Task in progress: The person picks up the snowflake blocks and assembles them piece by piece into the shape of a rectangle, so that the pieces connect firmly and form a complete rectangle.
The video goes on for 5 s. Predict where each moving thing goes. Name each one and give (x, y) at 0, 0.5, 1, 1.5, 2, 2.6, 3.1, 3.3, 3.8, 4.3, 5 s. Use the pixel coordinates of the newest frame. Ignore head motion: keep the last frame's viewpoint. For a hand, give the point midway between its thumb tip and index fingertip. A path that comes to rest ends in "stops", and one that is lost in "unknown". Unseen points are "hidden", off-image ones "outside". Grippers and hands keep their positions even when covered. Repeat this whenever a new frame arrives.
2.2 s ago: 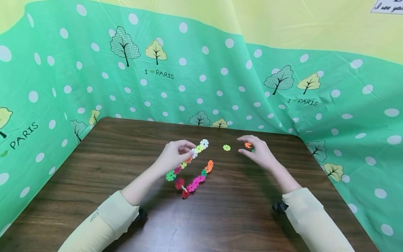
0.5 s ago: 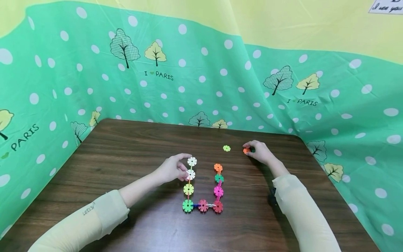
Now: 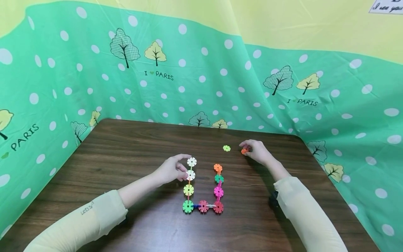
orange snowflake block: (245, 151) (237, 147) (228, 147) (215, 152) (208, 157) (206, 160) (205, 161) (204, 161) (202, 160) stops
left hand: (196, 167) (197, 167) (197, 165) (200, 164) (202, 163) (203, 161) (202, 160) (202, 160) (200, 159) stops
right hand: (249, 150) (242, 148) (233, 147) (221, 152) (214, 159) (211, 162) (210, 163) (209, 164) (211, 159) (225, 152) (232, 149)

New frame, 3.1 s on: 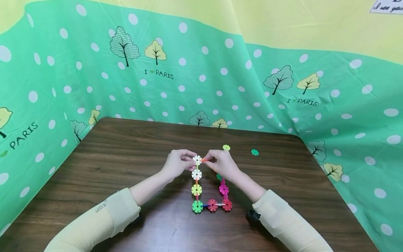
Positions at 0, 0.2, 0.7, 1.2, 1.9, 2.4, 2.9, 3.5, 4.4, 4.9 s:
yellow-green snowflake block: (227, 147) (227, 147) (227, 147) (227, 147) (227, 147) (226, 148) (226, 150) (228, 150) (224, 146) (216, 153)
right hand: (209, 163) (209, 163) (211, 159) (225, 152) (232, 148) (233, 149) (232, 150) (233, 151) (228, 147) (221, 153)

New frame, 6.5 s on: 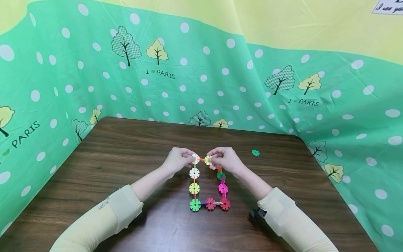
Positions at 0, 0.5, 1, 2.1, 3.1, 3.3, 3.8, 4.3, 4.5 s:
dark green snowflake block: (256, 152) (256, 152) (256, 152) (256, 152) (256, 152) (255, 152) (255, 153) (251, 150) (247, 149)
right hand: (213, 159) (213, 160) (213, 161) (243, 152) (262, 153) (262, 153) (260, 154) (255, 152) (252, 150)

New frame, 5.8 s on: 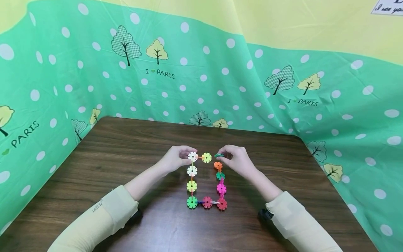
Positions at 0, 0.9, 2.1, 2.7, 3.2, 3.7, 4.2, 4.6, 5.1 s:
dark green snowflake block: (219, 155) (215, 157) (214, 161) (212, 158) stops
left hand: (201, 158) (205, 154) (213, 159) stops
right hand: (224, 158) (220, 160) (220, 163) (221, 162) (221, 166) (225, 164) (224, 163) (223, 161) (224, 156)

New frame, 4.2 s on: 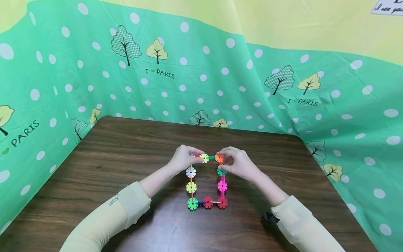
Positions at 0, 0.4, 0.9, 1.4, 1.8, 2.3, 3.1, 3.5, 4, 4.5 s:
multicolored snowflake block frame: (207, 181) (206, 180) (204, 179) (202, 180) (202, 180) (203, 176) (214, 153) (210, 153) (204, 152) (203, 154)
orange snowflake block: (198, 157) (198, 156) (197, 155) hidden hidden hidden (219, 130) (221, 134) (221, 141) (221, 146)
yellow-green snowflake block: (205, 158) (205, 158) (204, 157) (204, 156) (205, 155) (205, 155) (226, 134) (226, 139) (223, 147) (221, 152)
dark green snowflake block: (212, 157) (212, 157) (211, 157) (210, 158) (210, 158) (212, 155) (232, 137) (230, 145) (225, 153) (222, 158)
left hand: (210, 158) (210, 157) (211, 156) (215, 158) (215, 158) (212, 153) (195, 162) (189, 153) (187, 141) (190, 141)
right hand: (224, 162) (223, 161) (224, 156) (223, 157) (222, 157) (224, 153) (245, 138) (243, 147) (235, 160) (231, 166)

